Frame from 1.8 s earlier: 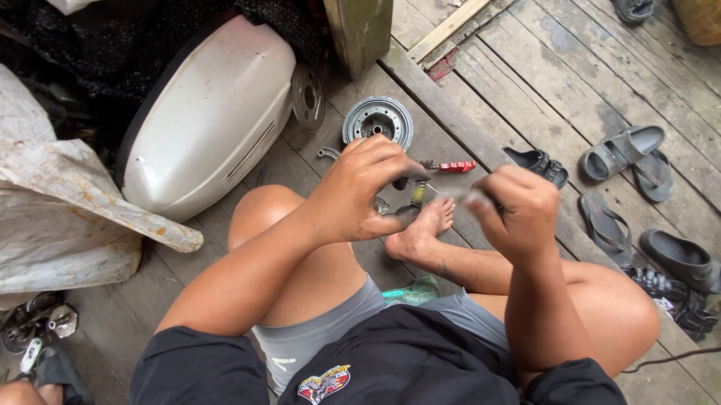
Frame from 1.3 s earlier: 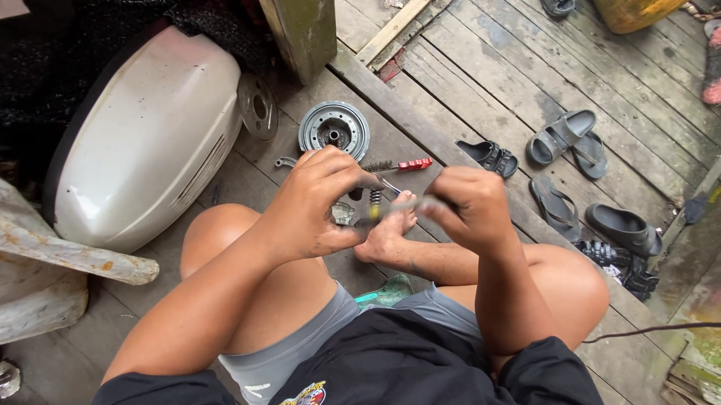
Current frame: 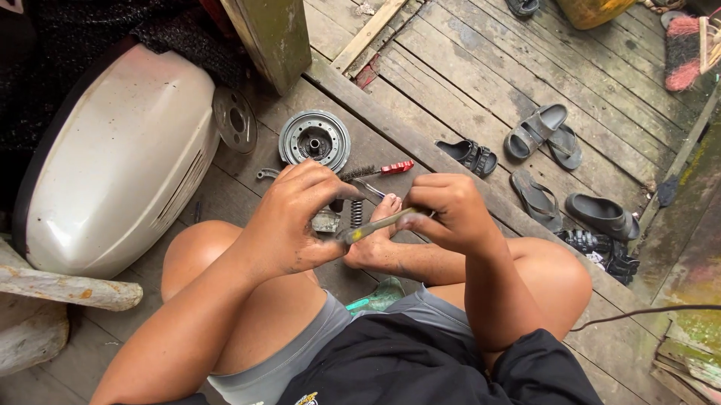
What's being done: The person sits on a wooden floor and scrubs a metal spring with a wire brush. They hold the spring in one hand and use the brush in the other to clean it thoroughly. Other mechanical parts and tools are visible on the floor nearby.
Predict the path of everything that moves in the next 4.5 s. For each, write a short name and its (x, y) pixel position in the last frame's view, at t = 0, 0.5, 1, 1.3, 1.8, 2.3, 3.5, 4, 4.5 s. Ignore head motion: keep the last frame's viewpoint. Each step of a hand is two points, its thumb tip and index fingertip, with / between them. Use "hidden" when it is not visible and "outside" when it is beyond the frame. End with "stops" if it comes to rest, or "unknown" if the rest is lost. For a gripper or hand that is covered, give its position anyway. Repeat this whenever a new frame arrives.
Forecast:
wire brush with olive-yellow handle: (385, 223) (399, 193) (457, 158) (457, 157) (458, 156) (459, 151) (479, 130) (508, 168) (480, 186)
small metal coil spring: (356, 211) (362, 214) (340, 174) (333, 179) (325, 186) (319, 191) (319, 191) hidden hidden
small metal coil spring: hidden hidden hidden hidden hidden hidden (380, 90) (444, 206) (439, 229)
left hand: (357, 233)/(358, 198) (364, 230)/(359, 198) (348, 189)/(322, 167) (316, 202)/(307, 186) (309, 191)/(311, 189) (290, 148)/(300, 150) (371, 114)/(374, 103) (445, 243)/(441, 205) (441, 263)/(450, 217)
right hand: (399, 221)/(410, 215) (410, 194)/(418, 198) (473, 163)/(462, 172) (471, 164)/(456, 171) (470, 159)/(453, 166) (469, 150)/(454, 159) (454, 145)/(449, 149) (462, 190)/(471, 196) (485, 232)/(454, 204)

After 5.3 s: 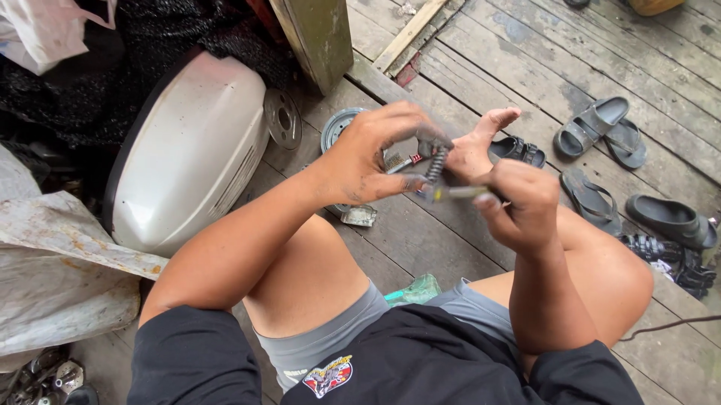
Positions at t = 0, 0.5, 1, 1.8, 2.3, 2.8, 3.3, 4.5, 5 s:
wire brush with olive-yellow handle: (467, 192) (479, 170) (513, 152) (471, 188) (481, 169) (504, 159) (479, 174) (467, 198) (465, 202)
small metal coil spring: (437, 164) (426, 146) (453, 178) (448, 168) (431, 172) (452, 184) (444, 171) (445, 178) (447, 187)
left hand: (439, 188)/(443, 146) (425, 165)/(428, 134) (445, 193)/(456, 150) (442, 184)/(453, 155) (413, 194)/(424, 153) (442, 197)/(459, 157) (431, 182)/(457, 150) (431, 187)/(451, 159) (445, 202)/(459, 166)
right hand: (478, 196)/(472, 192) (487, 171)/(478, 170) (463, 179)/(457, 183) (491, 186)/(477, 188) (481, 177)/(475, 170) (457, 184)/(457, 176) (503, 173)/(492, 170) (471, 199)/(461, 189) (480, 202)/(465, 194)

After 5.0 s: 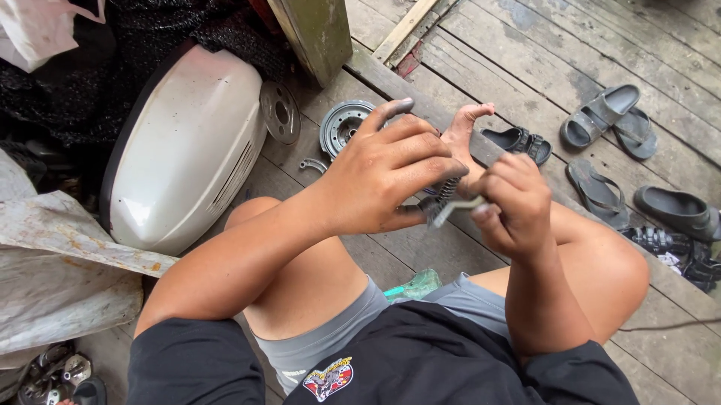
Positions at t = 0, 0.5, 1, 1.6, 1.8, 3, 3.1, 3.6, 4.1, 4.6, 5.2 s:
wire brush with olive-yellow handle: (465, 205) (474, 205) (468, 205) (486, 174) (484, 175) (472, 200) (472, 198) (474, 180) (458, 198) (455, 196) (508, 173)
small metal coil spring: (446, 190) (449, 191) (447, 189) (445, 187) (442, 185) (444, 185) (445, 185) (438, 185) (435, 175) (431, 169) (456, 194)
left hand: (444, 205)/(458, 168) (440, 203)/(460, 168) (448, 211)/(460, 170) (433, 201)/(453, 165) (434, 200)/(454, 165) (436, 205)/(452, 170) (438, 200)/(453, 169) (438, 203)/(450, 169) (429, 199)/(446, 166) (425, 186)/(433, 157) (452, 212)/(455, 180)
right hand: (480, 206)/(465, 195) (489, 208)/(476, 196) (481, 210)/(466, 199) (505, 171)/(489, 175) (506, 171)/(490, 172) (486, 195)/(468, 202) (491, 188)/(474, 189) (490, 181)/(477, 183) (466, 195)/(462, 196) (456, 203)/(461, 193) (453, 198)/(452, 187)

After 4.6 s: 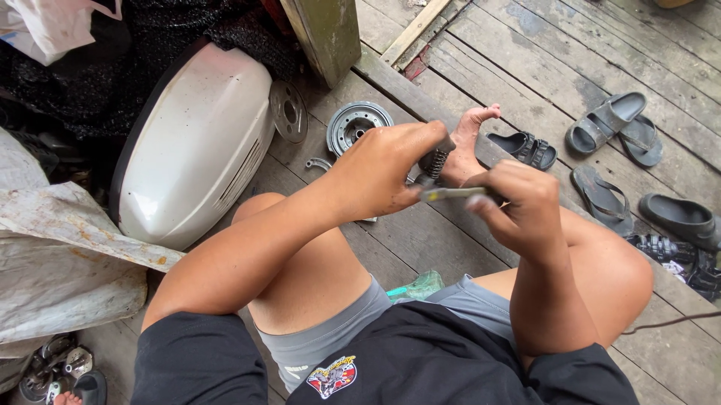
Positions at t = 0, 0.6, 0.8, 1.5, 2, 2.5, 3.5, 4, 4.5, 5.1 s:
wire brush with olive-yellow handle: (460, 192) (513, 170) (490, 169) (477, 178) (497, 162) (484, 163) (520, 166) (523, 167) (542, 172) (475, 193)
small metal coil spring: (437, 164) (461, 190) (459, 178) (446, 169) (451, 174) (452, 174) (462, 183) (466, 187) (475, 185) (459, 180)
left hand: (430, 181)/(439, 152) (457, 207)/(461, 175) (456, 196)/(461, 167) (436, 188)/(456, 153) (447, 185)/(460, 157) (451, 188)/(462, 155) (467, 182)/(496, 153) (459, 193)/(498, 161) (474, 196)/(507, 159) (447, 192)/(486, 146)
right hand: (461, 199)/(465, 190) (457, 195)/(456, 184) (493, 179)/(479, 173) (499, 180)/(488, 172) (509, 161)/(494, 154) (496, 163)/(481, 156) (470, 162)/(468, 166) (477, 164)/(472, 165) (482, 174)/(472, 166) (489, 196)/(473, 184)

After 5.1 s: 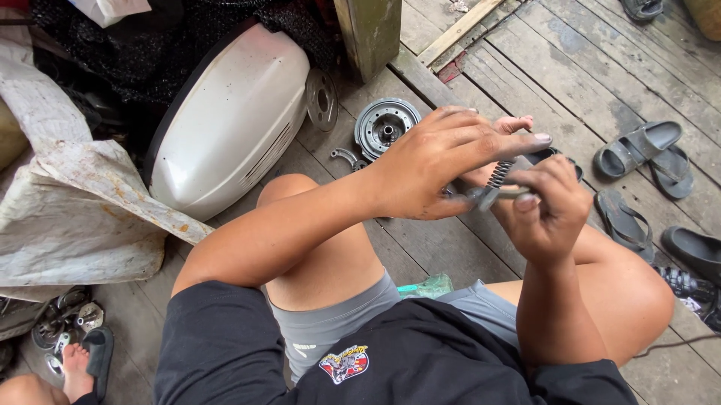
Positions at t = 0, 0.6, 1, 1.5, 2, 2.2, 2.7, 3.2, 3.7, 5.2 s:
wire brush with olive-yellow handle: (509, 192) (529, 165) (513, 192) (548, 157) (568, 192) (538, 207) (558, 172) (542, 165) (574, 213) (523, 185)
small metal coil spring: (498, 175) (493, 167) (494, 166) (485, 172) (504, 183) (503, 171) (508, 182) (512, 192) (516, 203) (498, 181)
left hand: (483, 188)/(532, 144) (484, 177)/(529, 127) (497, 180)/(532, 137) (470, 183)/(531, 137) (485, 199)/(540, 145) (483, 195)/(528, 127) (476, 182)/(533, 156) (492, 183)/(531, 154) (508, 198)/(555, 175) (491, 197)/(510, 161)
right hand: (525, 195)/(508, 184) (546, 163)/(524, 164) (527, 190)/(516, 175) (560, 158)/(540, 159) (508, 192)/(490, 184) (566, 201)/(507, 188) (576, 168)/(550, 171) (551, 159)/(531, 165) (512, 211)/(514, 206) (542, 186)/(524, 179)

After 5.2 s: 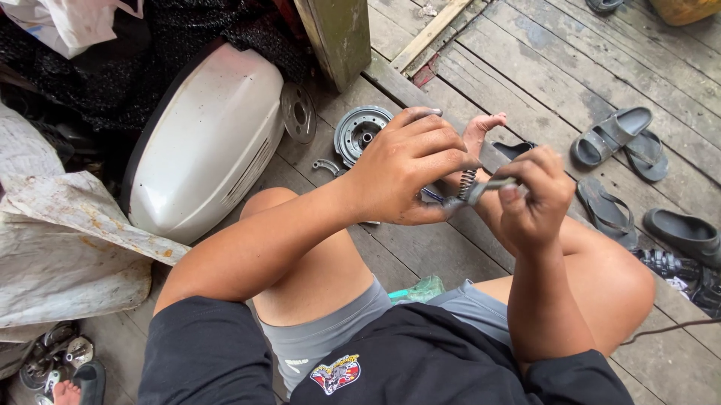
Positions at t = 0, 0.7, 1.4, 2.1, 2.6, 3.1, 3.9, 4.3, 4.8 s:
wire brush with olive-yellow handle: (493, 185) (504, 191) (494, 184) (528, 158) (518, 197) (508, 203) (529, 169) (528, 211) (505, 172)
small metal coil spring: (466, 183) (465, 186) (453, 192) (460, 180) (465, 194) (466, 182) (462, 180) (474, 197) (463, 178)
left hand: (462, 200)/(476, 163) (460, 192)/(477, 164) (457, 176)/(464, 161) (455, 185)/(461, 158) (458, 197)/(467, 169) (461, 181)/(474, 158) (461, 184)/(467, 155) (465, 205)/(485, 179) (456, 186)/(468, 159)
right hand: (509, 185)/(495, 178) (518, 189)/(502, 185) (503, 181)/(507, 172) (538, 154)/(540, 157) (466, 191)/(477, 198) (527, 200)/(492, 189) (533, 170)/(521, 167) (470, 201)/(461, 205) (477, 182)/(488, 171)

